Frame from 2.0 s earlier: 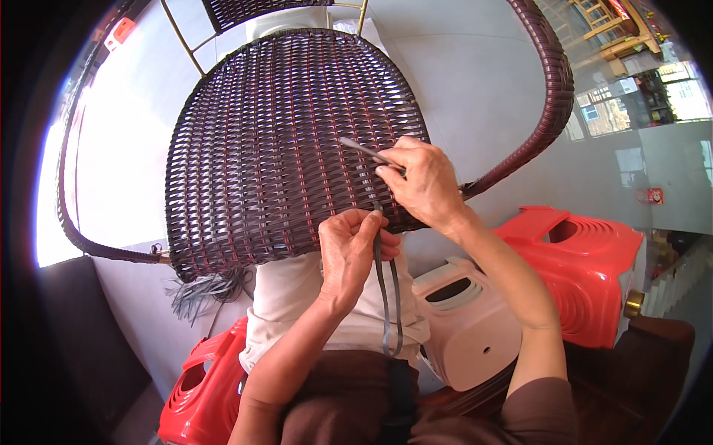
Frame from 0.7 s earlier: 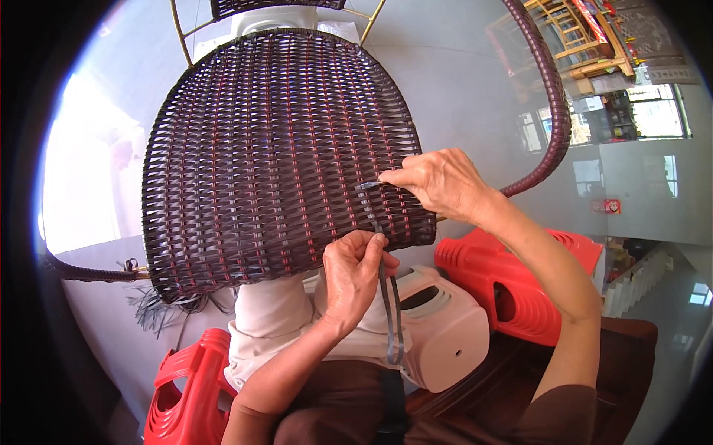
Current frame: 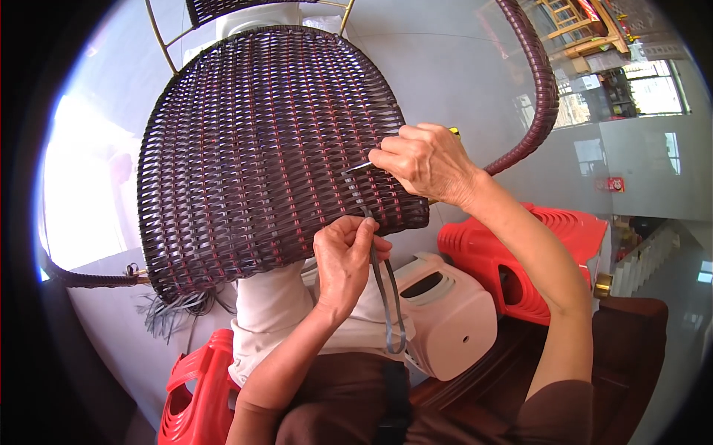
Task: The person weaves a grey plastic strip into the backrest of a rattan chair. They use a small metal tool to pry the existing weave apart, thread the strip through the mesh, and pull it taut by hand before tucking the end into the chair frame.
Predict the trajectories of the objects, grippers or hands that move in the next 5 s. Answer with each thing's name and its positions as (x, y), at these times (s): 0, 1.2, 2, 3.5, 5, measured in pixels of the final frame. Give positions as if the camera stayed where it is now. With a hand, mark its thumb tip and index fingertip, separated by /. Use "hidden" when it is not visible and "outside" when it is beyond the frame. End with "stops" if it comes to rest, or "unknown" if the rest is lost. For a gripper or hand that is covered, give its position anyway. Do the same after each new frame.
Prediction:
grey plastic strip: (374, 258) (368, 225) (368, 226) (360, 153) (375, 152)
small metal tool with yellow-black handle: (373, 165) (364, 168) (366, 171) hidden (477, 341)
left hand: (370, 218)/(378, 230) (328, 175)/(337, 163) (332, 175)/(334, 171) outside (345, 138)/(381, 148)
right hand: (388, 160)/(395, 164) (375, 169)/(373, 167) (379, 169)/(381, 169) (483, 301)/(489, 289) (380, 190)/(378, 185)

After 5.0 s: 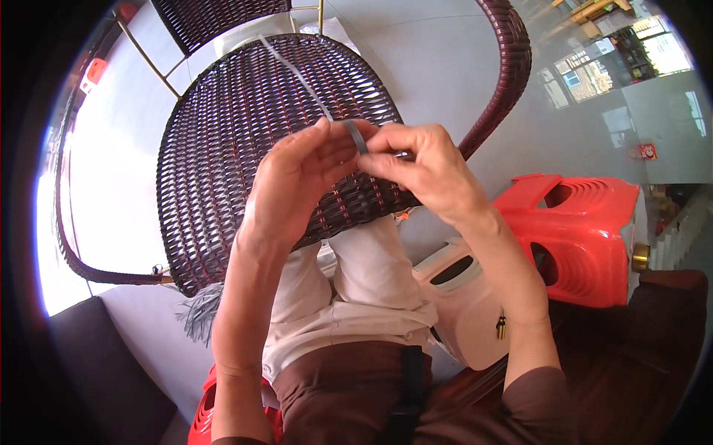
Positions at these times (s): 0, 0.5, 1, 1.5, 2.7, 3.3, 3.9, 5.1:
grey plastic strip: (352, 131) (349, 122) (346, 173) (349, 176) (349, 121) (324, 81) (299, 99) (300, 100)
left hand: (318, 122)/(360, 127) (331, 151)/(349, 139) (373, 256)/(382, 250) (387, 269)/(400, 263) (378, 225)/(382, 209) (327, 160)/(322, 147) (328, 127)/(330, 149) (323, 114)/(332, 135)
right hand: (362, 166)/(362, 163) (354, 148)/(355, 149) (365, 125)/(364, 126) (338, 141)/(348, 138) (353, 26)/(359, 32) outside (383, 103)/(381, 110) (369, 196)/(369, 197)

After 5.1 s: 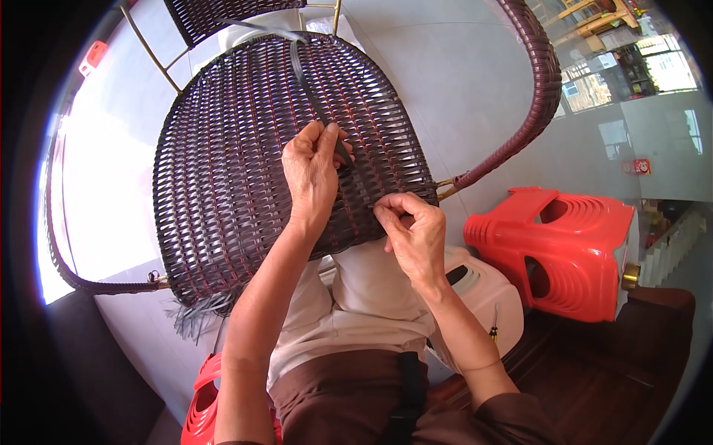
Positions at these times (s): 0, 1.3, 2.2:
grey plastic strip: (316, 108) (344, 132) (334, 117)
dark brown rattan chair: (283, 159) (283, 159) (268, 142)
left hand: (335, 123)/(343, 145) (342, 106)/(345, 124) (58, 228)/(56, 212)
right hand: (378, 210)/(378, 211) (363, 228)/(362, 197) outside

